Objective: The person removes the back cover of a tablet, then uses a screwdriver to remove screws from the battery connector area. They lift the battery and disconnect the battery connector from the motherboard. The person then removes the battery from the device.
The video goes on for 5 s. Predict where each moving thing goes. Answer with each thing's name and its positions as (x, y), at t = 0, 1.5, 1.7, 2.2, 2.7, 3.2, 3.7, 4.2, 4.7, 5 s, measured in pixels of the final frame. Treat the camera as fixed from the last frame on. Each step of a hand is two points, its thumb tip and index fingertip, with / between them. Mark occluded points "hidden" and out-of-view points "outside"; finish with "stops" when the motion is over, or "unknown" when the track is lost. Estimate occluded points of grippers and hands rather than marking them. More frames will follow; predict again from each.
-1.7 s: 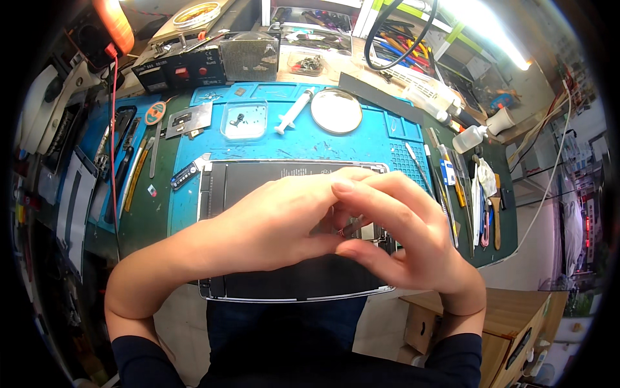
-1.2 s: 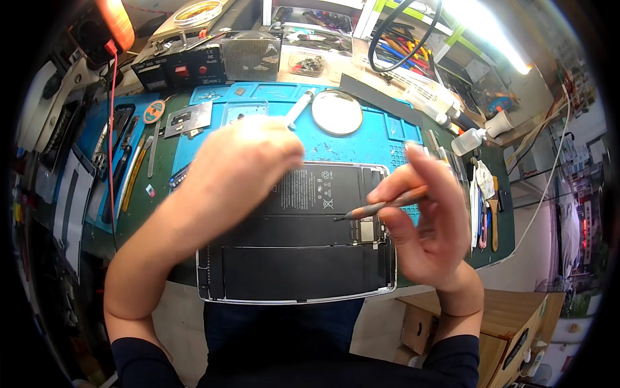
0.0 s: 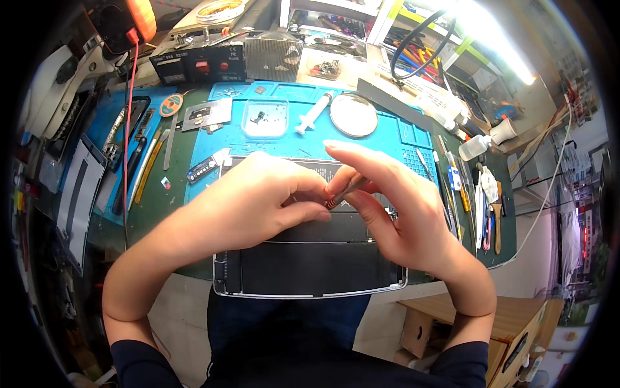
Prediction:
precision screwdriver with orange band: (347, 190) (340, 196) (346, 182) (342, 191) (360, 186) (347, 211) (346, 211) (347, 218) (344, 221) (343, 227)
left hand: (322, 221)/(325, 203) (330, 211)/(344, 165) (335, 208)/(342, 170) (337, 222)/(341, 177) (314, 212)/(314, 196) (254, 115)/(255, 111) (251, 109)/(250, 104) (257, 114)/(254, 112) (258, 117)/(256, 112) (262, 118)/(262, 110)
right hand: (359, 196)/(330, 145) (331, 211)/(313, 157) (347, 195)/(322, 138) (329, 208)/(322, 147) (361, 193)/(364, 123) (349, 212)/(331, 157) (348, 216)/(327, 160) (354, 217)/(333, 164) (350, 220)/(326, 172) (352, 226)/(320, 184)

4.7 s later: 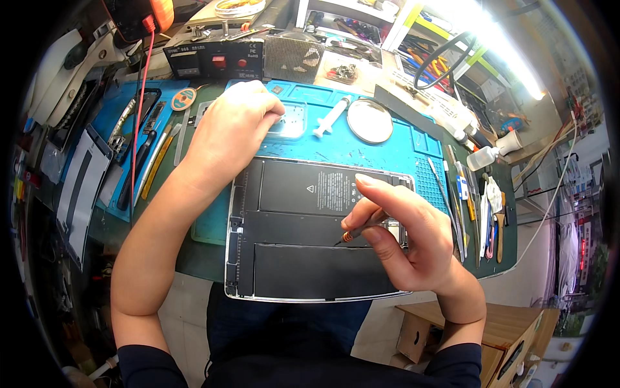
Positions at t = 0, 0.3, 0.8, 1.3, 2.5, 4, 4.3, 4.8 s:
precision screwdriver with orange band: (364, 226) (363, 232) (366, 227) (355, 238) (362, 230) (330, 207) (314, 195) (315, 189)
left hand: (274, 116)/(272, 112) (278, 117)/(279, 110) (325, 232)/(332, 221) (345, 244)/(382, 198) (347, 253)/(376, 198) (289, 115)/(287, 109) (290, 122)/(293, 113) (294, 205)/(323, 157)
right hand: (368, 225)/(351, 178) (369, 232)/(345, 189) (368, 232)/(347, 184) (348, 265)/(341, 213) (362, 239)/(348, 190) (326, 213)/(309, 172) (311, 203)/(285, 151) (315, 199)/(291, 140)

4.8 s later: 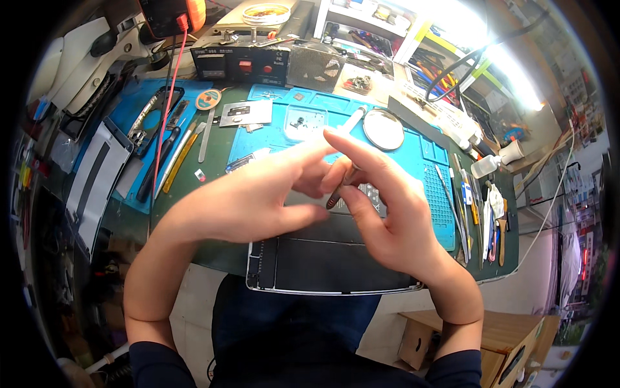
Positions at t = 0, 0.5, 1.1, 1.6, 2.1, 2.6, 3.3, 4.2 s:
precision screwdriver with orange band: (341, 187) (350, 184) (348, 207) (347, 207) (346, 208) (348, 213) (346, 214) (337, 229)
left hand: (317, 203)/(344, 160) (334, 221)/(333, 190) (314, 128)/(312, 123) (309, 126)/(312, 119) (319, 240)/(322, 226) (321, 237)/(321, 226) (322, 236)/(321, 226) (333, 241)/(361, 191)
right hand: (338, 197)/(324, 141) (348, 193)/(328, 137) (351, 209)/(338, 150) (348, 213)/(330, 155) (348, 214)/(328, 163) (349, 215)/(330, 166) (350, 216)/(329, 166) (342, 234)/(321, 199)

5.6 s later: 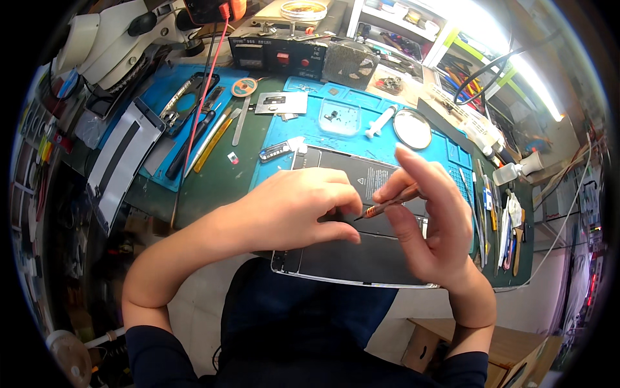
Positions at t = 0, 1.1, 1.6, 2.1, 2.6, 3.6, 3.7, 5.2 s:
precision screwdriver with orange band: (390, 203) (356, 179) (339, 165) (338, 169) (341, 171) (333, 168) (333, 169) (312, 161)
left hand: (353, 231)/(351, 211) (327, 144)/(337, 137) (335, 193)/(332, 161) (340, 197)/(344, 156) (336, 199)/(340, 157) (336, 128)/(341, 119) (322, 143)/(327, 133) (313, 187)/(314, 148)
right hand: (392, 207)/(391, 149) (355, 187)/(348, 137) (324, 182)/(308, 129) (330, 181)/(314, 120) (342, 174)/(324, 114) (339, 172)/(327, 119) (337, 172)/(321, 123) (317, 168)/(285, 119)

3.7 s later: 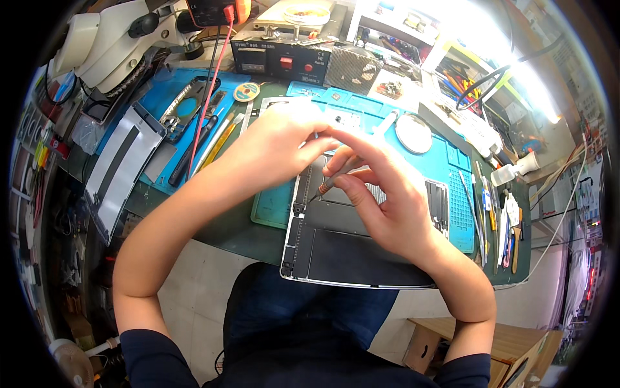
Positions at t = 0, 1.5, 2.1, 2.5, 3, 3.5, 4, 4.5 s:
precision screwdriver with orange band: (339, 176) (307, 173) (301, 179) (329, 167) (332, 188) (325, 198) (316, 197) (316, 205)
left hand: (325, 148)/(329, 138) (318, 194)/(317, 154) (323, 202)/(318, 161) (321, 193)/(315, 176) (347, 125)/(347, 117) (317, 168)/(321, 158) (311, 222)/(312, 207) (304, 222)/(308, 206)
right hand: (342, 179)/(328, 130) (324, 175)/(293, 127) (312, 185)/(290, 124) (355, 159)/(350, 92) (344, 187)/(330, 130) (335, 199)/(310, 145) (337, 198)/(310, 146) (324, 209)/(295, 167)

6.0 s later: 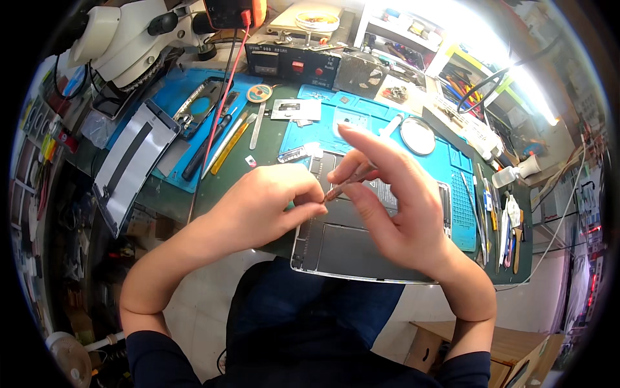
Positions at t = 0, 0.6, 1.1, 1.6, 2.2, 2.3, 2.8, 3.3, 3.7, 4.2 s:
precision screwdriver with orange band: (351, 180) (494, 187) (492, 211) stops
metal tweezers: hidden hidden hidden (480, 224) (429, 240) (429, 239) (428, 240) (426, 239) (427, 239) (423, 229)
long black logic board shield cover: (346, 213) (346, 213) (346, 213) (346, 213) (346, 213) (346, 213) (346, 213) (365, 221) (363, 215) (355, 214)
left hand: (320, 219)/(313, 203) (348, 123)/(349, 119) (355, 154)/(355, 146) (366, 224)/(379, 205) (365, 237)/(389, 206) (366, 237)/(389, 206) (373, 237)/(395, 210) (396, 236)/(412, 215) (391, 234)/(406, 216) (384, 232)/(404, 210)
right hand: (353, 186)/(337, 128) (488, 196)/(495, 175) (487, 214)/(493, 205) (478, 233)/(479, 224) (428, 243)/(438, 240) (428, 243)/(437, 241) (427, 243)/(437, 241) (426, 242)/(437, 239) (426, 243)/(436, 240) (422, 234)/(432, 233)

